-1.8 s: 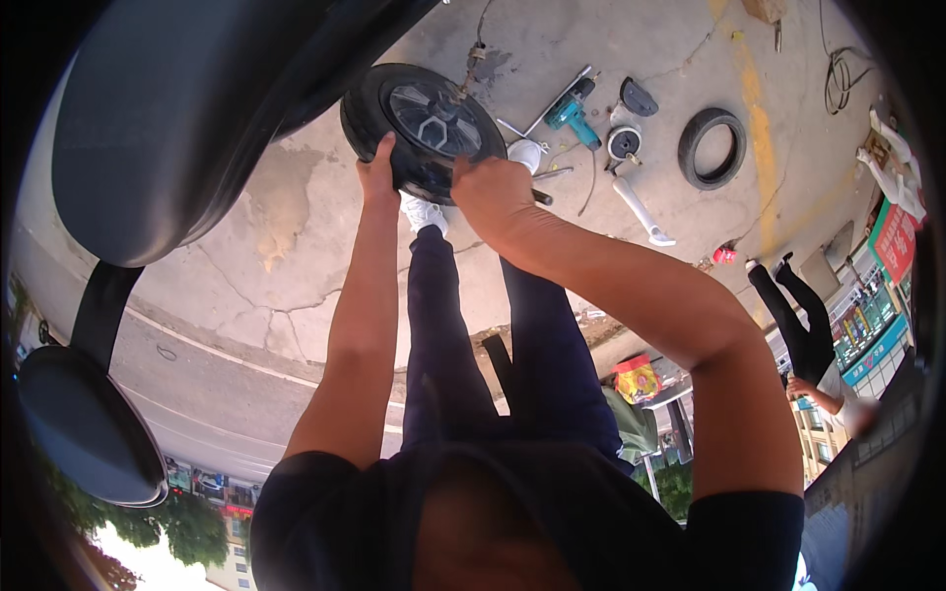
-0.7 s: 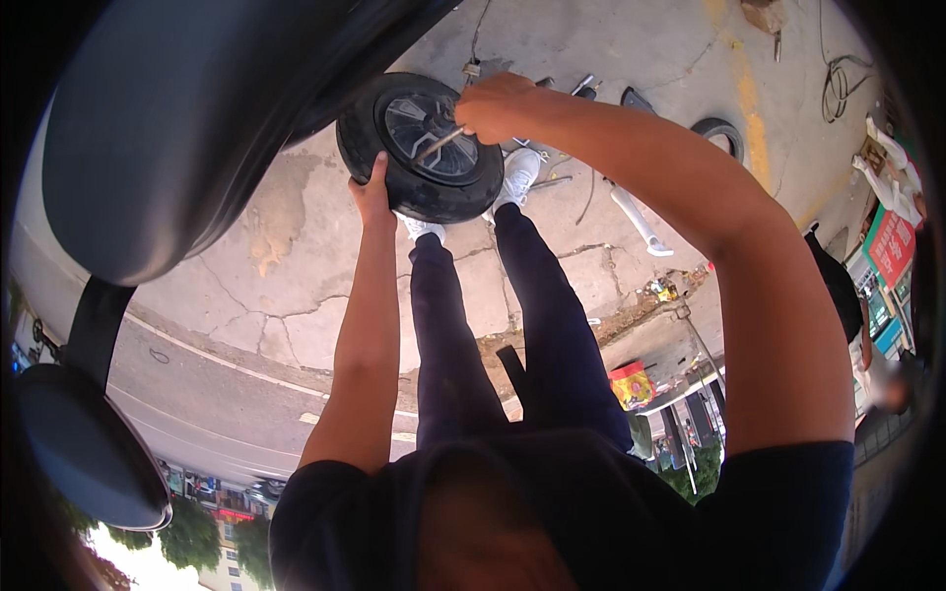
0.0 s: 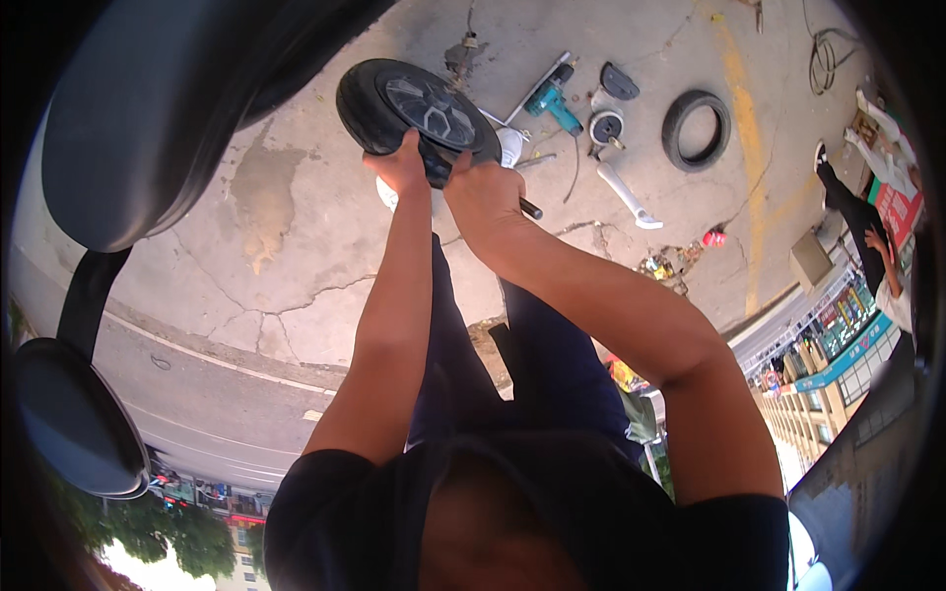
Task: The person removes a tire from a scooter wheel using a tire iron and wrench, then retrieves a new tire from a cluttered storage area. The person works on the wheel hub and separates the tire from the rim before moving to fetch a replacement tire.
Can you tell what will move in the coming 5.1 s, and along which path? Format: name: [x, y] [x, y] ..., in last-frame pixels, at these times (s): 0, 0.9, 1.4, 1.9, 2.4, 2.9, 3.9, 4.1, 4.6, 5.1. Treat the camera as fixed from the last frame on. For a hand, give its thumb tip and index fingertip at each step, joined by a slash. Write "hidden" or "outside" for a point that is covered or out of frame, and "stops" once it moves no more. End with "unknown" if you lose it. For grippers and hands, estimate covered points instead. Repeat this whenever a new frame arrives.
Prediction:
slim dark tire iron: [523, 205] [421, 122] [434, 108] [460, 164] [458, 119] [494, 171] [512, 173] [511, 165] [488, 122] [531, 165]
left hand: [412, 130]/[373, 147] [385, 140]/[353, 148] [379, 139]/[348, 142] [384, 134]/[351, 139] [375, 140]/[347, 141] [396, 129]/[358, 138] [377, 127]/[347, 133] [378, 130]/[346, 135] [363, 113]/[336, 116] [441, 139]/[397, 146]
right hand: [470, 193]/[471, 153] [446, 117]/[449, 115] [465, 98]/[464, 96] [481, 190]/[478, 181] [488, 104]/[480, 99] [510, 184]/[508, 174] [520, 188]/[517, 179] [518, 178]/[514, 175] [508, 106]/[505, 100] [551, 174]/[537, 158]

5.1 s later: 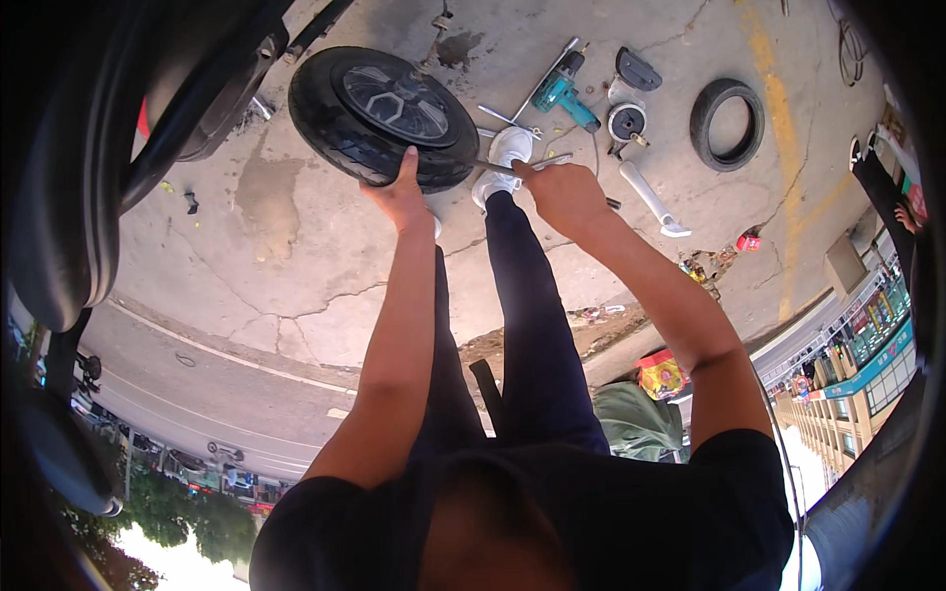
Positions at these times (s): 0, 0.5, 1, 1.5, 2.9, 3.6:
scooter wheel with black tire: [384, 117] [360, 110] [350, 116] [354, 117] [382, 107] [395, 113]
slim dark tire iron: [511, 173] [484, 145] [417, 137] [456, 132] [550, 177] [535, 91]
left hand: [412, 148]/[372, 159] [372, 144]/[321, 164] [343, 159]/[304, 171] [333, 164]/[300, 171] [411, 109]/[374, 129] [438, 145]/[405, 134]
right hand: [541, 183]/[523, 164] [512, 156]/[491, 139] [450, 148]/[448, 148] [505, 126]/[476, 118] [556, 208]/[560, 196] [453, 161]/[456, 105]

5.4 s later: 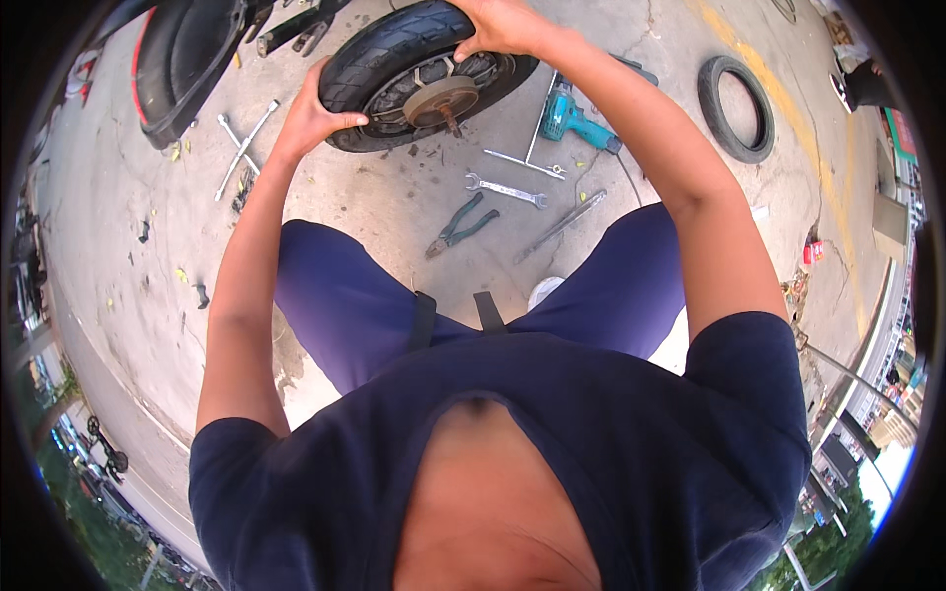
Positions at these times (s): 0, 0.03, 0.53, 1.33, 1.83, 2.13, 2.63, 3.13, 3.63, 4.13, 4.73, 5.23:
wide flat silver tire iron: [562, 225] [562, 225] [562, 225] [588, 218] [572, 143] [484, 98] [475, 38] [432, 37] [428, 44] [437, 59] [434, 54] [436, 30]
left hand: [369, 114]/[335, 53] [371, 115]/[338, 57] [369, 109]/[332, 71] [399, 47]/[376, 3] [396, 51]/[371, 21] [402, 47]/[378, 18] [414, 52]/[393, 20] [407, 51]/[383, 21] [392, 45]/[370, 16] [392, 49]/[377, 14] [401, 39]/[391, 7] [398, 9]/outside
right hand: [460, 52]/outside [464, 51]/outside [460, 52]/outside [552, 232]/[569, 243] [554, 165]/[559, 152] [539, 123]/[522, 106] [514, 36]/[516, 40] [491, 47]/[493, 44] [479, 92]/[489, 84] [489, 118]/[494, 97] [491, 113]/[496, 87] [493, 80]/[494, 70]

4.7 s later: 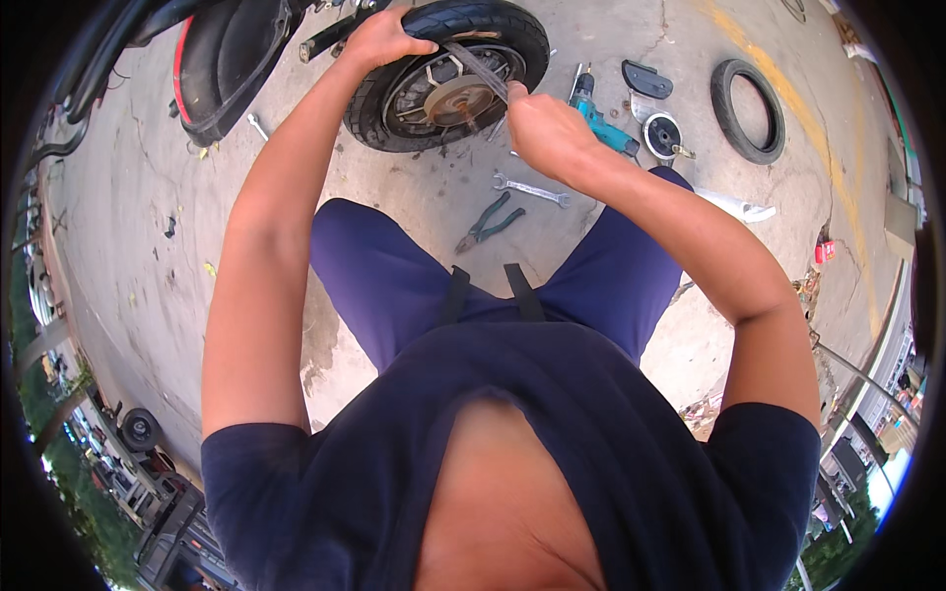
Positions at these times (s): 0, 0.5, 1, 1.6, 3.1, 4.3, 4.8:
slim dark tire iron: hidden hidden [552, 87] [528, 80] [556, 93] [566, 116] [551, 96]
wide flat silver tire iron: [482, 72] [480, 51] [436, 136] [356, 137] [367, 86] [358, 117] [366, 135]
left hand: [434, 46]/[421, 15] [430, 19]/outside [434, 95]/[438, 102] [393, 101]/[383, 113] [388, 87]/[389, 102] [396, 101]/[378, 100] [391, 129]/[366, 116]
right hand: [522, 116]/[524, 92] [522, 86]/[522, 76] [450, 124]/[446, 130] [492, 121]/[495, 123] [543, 119]/[539, 103] [562, 177]/[558, 153] [543, 157]/[543, 135]

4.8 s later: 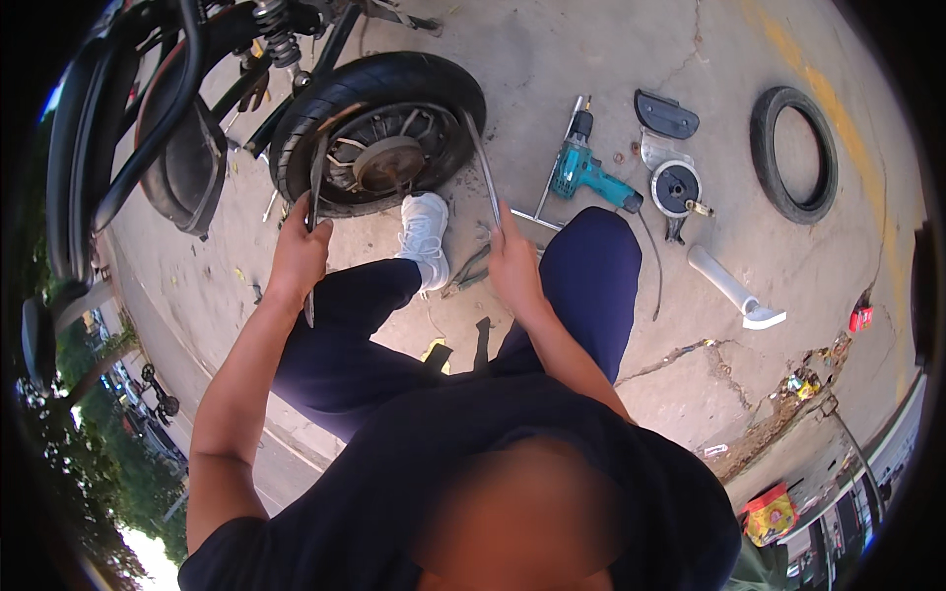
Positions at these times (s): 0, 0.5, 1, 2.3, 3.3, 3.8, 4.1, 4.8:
scooter wheel with black tire: [378, 136] [371, 140] [373, 137] [363, 131] [361, 155] [366, 143] [377, 137] [388, 141]
slim dark tire iron: [485, 174] [477, 191] [472, 198] [474, 141] [392, 235] [409, 228] [396, 216] [513, 204]
wide flat silver tire iron: [313, 222] [288, 226] [300, 227] [308, 218] [319, 242] [362, 236] [369, 230] [385, 204]
left hand: [330, 219]/[318, 195] [304, 221]/[295, 199] [311, 225]/[299, 198] [315, 219]/[301, 181] [334, 217]/[336, 235] [379, 212]/[382, 231] [385, 206]/[387, 227] [401, 174]/[404, 202]
right hand: [493, 226]/[501, 196] [489, 237]/[492, 212] [483, 237]/[485, 218] [492, 177]/[493, 160] [420, 265]/[416, 250] [435, 257]/[429, 238] [421, 255]/[416, 239] [505, 249]/[508, 251]

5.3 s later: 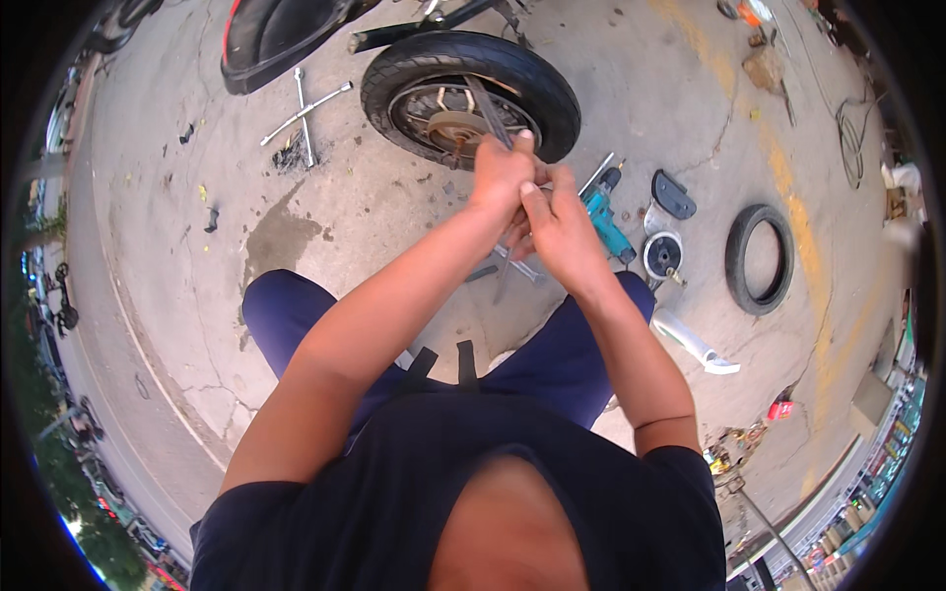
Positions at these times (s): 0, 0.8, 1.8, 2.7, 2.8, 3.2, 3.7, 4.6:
wide flat silver tire iron: [498, 130] [571, 122] [548, 83] [582, 40] [574, 37] [550, 64] [523, 77] [494, 129]
left hand: [531, 134]/[528, 151] [400, 125]/[394, 81] [420, 119]/[400, 95] [451, 161]/[409, 118] [451, 159]/[413, 122] [443, 149]/[414, 121] [425, 153]/[408, 119] [425, 89]/[402, 73]
right hand: [526, 183]/[524, 184] [612, 168]/[613, 152] [556, 94]/[572, 96] [600, 37]/[618, 47] [591, 30]/[609, 43] [569, 96]/[577, 90] [528, 100]/[553, 104] [472, 166]/[485, 168]

